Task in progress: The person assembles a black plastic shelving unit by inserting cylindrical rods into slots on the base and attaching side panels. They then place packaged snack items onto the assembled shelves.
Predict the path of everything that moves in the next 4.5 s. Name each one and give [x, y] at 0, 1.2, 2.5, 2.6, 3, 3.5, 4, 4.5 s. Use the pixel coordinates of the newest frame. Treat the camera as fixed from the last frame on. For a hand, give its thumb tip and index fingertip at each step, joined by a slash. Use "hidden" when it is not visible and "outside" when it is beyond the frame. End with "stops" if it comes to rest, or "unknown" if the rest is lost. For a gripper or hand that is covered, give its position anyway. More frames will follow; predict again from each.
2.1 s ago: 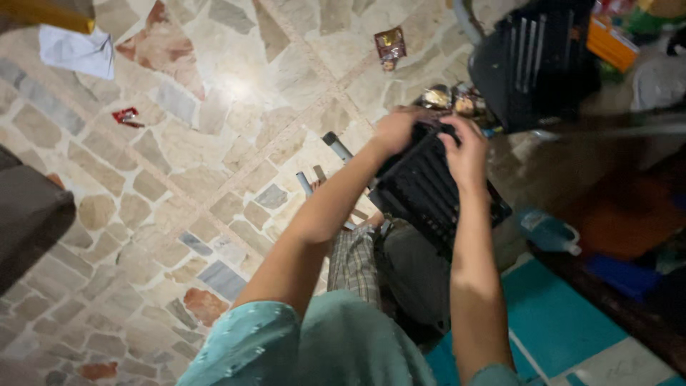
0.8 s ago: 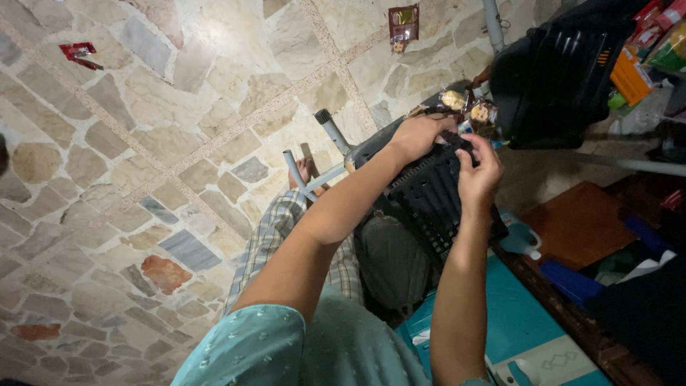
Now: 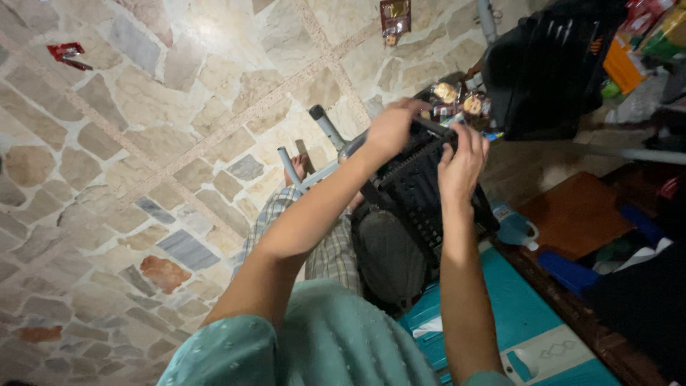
black perforated plastic shelf tray: [427, 191] [443, 191] [446, 174] [450, 175] [457, 175] [453, 168] [444, 169] [458, 175]
left hand: [404, 129]/[423, 111] [371, 151]/[379, 165] [436, 253]/[442, 240] [442, 252]/[445, 243] [447, 244]/[446, 241] [436, 242]/[438, 239] [433, 242]/[433, 238] [503, 223]/[519, 213]
right hand: [450, 144]/[458, 123] [390, 161]/[394, 164] [424, 245]/[430, 237] [429, 239]/[431, 233] [433, 240]/[431, 232] [426, 238]/[428, 233] [422, 238]/[423, 233] [464, 216]/[483, 206]

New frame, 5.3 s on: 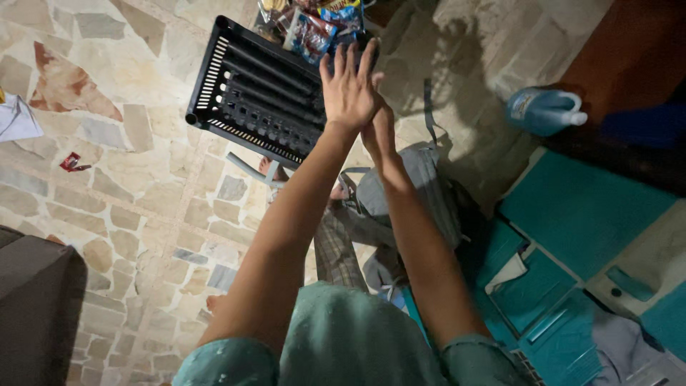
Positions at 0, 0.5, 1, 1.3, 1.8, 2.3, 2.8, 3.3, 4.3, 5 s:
black perforated plastic shelf tray: [273, 91] [276, 91] [264, 95] [264, 92] [262, 93] [263, 107] [246, 111] [224, 110] [279, 87] [299, 82]
left hand: [380, 73]/[371, 38] [321, 54]/[337, 51] [265, 27]/[269, 4] [233, 36]/[231, 15] [254, 46]/[255, 28] [237, 53]/[238, 28] [255, 55]/[261, 36] [228, 70]/[224, 55] [242, 122]/[237, 118] [378, 126]/[381, 96]
right hand: [356, 102]/[357, 90] [378, 104]/[382, 89] [372, 94]/[369, 74] [290, 75]/[287, 63] [262, 77]/[265, 63] outside outside outside [208, 88]/[220, 64] [353, 161]/[357, 144]

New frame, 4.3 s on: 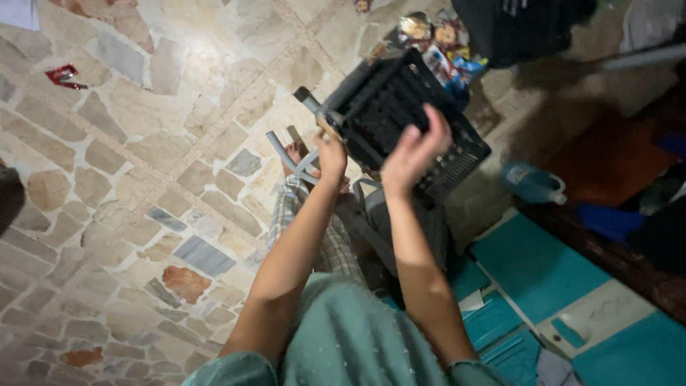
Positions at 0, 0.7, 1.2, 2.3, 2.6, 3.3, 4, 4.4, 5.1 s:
black perforated plastic shelf tray: [413, 127] [445, 135] [457, 136] [449, 127] stops
black cylindrical rod: [615, 186] [615, 186] [615, 186] [537, 128] [502, 106] [595, 61] [614, 10] [553, 39] [575, 25]
left hand: [335, 132]/[328, 125] [488, 193]/[508, 173] [500, 188]/[520, 170] [418, 110]/[412, 79] [414, 108]/[404, 75] [412, 103]/[426, 83] [415, 92]/[417, 69] [413, 94]/[421, 61] [454, 70]/[463, 53]
right hand: [412, 125]/[428, 109] [424, 203]/[433, 190] [431, 198]/[434, 187] [443, 113]/[453, 93] [429, 120]/[441, 105] [480, 79]/[524, 62] [484, 55]/[553, 50] [497, 55]/[510, 44] [496, 89]/[470, 67]

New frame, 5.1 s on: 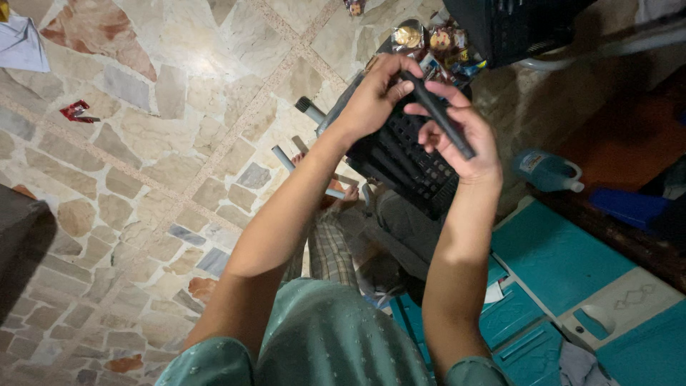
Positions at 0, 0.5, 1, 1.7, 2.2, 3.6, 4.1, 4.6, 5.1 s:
black cylindrical rod: [439, 116] [456, 64] [441, 76] [428, 65] [426, 55] [410, 75] [410, 75] [400, 65] [381, 77]
left hand: [414, 86]/[421, 70] [381, 85]/[367, 56] [375, 99]/[373, 82] [369, 102]/[374, 78] [370, 102]/[375, 80] [367, 101]/[369, 80] [370, 99]/[371, 85] [368, 99]/[371, 88] [378, 96]/[369, 76]
right hand: [456, 106]/[431, 83] [434, 67]/[455, 55] [422, 77]/[444, 65] [412, 72]/[426, 58] [414, 59]/[430, 46] [390, 72]/[396, 68] [445, 37]/[427, 75] [434, 32]/[429, 74] [465, 50]/[450, 50]

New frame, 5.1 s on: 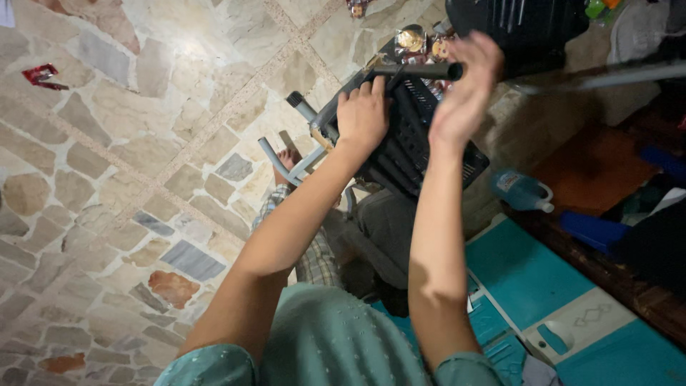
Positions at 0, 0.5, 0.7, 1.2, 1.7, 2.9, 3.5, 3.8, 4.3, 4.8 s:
black perforated plastic shelf tray: [413, 139] [395, 140] [395, 140] [401, 147] [400, 148] [404, 155] [409, 153] stops
black cylindrical rod: [413, 123] [403, 117] [419, 119] [372, 144] [347, 146] [354, 153] [362, 174] [344, 168] [343, 165] [343, 162]
left hand: [384, 101]/[377, 80] [313, 139]/[312, 127] [311, 147]/[313, 133] [350, 145]/[331, 123] [355, 148]/[326, 121] [358, 153]/[337, 131] [366, 168]/[348, 142] stops
right hand: [481, 67]/[465, 65] [400, 119]/[410, 105] [410, 122]/[433, 106] [372, 141]/[416, 122] [345, 146]/[361, 126] [351, 157]/[374, 129] [405, 186]/[390, 197] [352, 185]/[352, 195] [357, 171]/[361, 187] [360, 167]/[361, 182]

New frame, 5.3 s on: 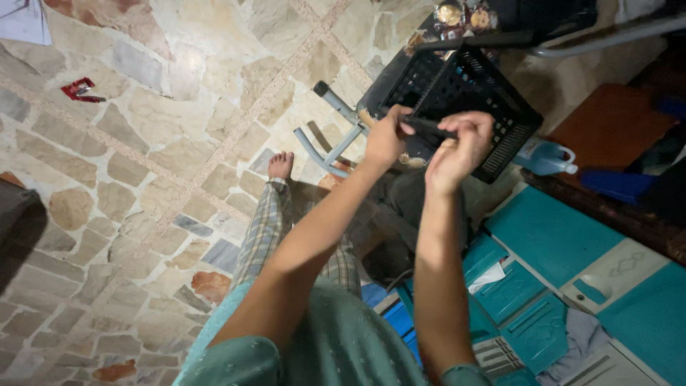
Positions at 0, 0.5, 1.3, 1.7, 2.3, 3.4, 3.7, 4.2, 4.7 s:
black perforated plastic shelf tray: [472, 109] [474, 117] [466, 124] [466, 124] [463, 131] [465, 140] stops
black cylindrical rod: [431, 128] [435, 136] [421, 155] stops
black cylindrical rod: hidden hidden hidden [440, 133] [525, 210] [518, 218] [507, 237] [490, 241] [497, 224]
left hand: [402, 132]/[406, 113] [426, 106]/[411, 112] [394, 97]/[387, 100] [395, 184]/[398, 179] [453, 191]/[439, 182] [454, 182]/[452, 193] [452, 179]/[451, 194] [451, 181]/[450, 200] [450, 182]/[450, 200]
right hand: [464, 122]/[460, 125] [477, 126]/[456, 146] [498, 144]/[483, 129] [438, 140]/[451, 127] [521, 206]/[529, 205] [508, 213]/[520, 213] [491, 230]/[506, 232] [478, 234]/[490, 237] [484, 218]/[495, 219]

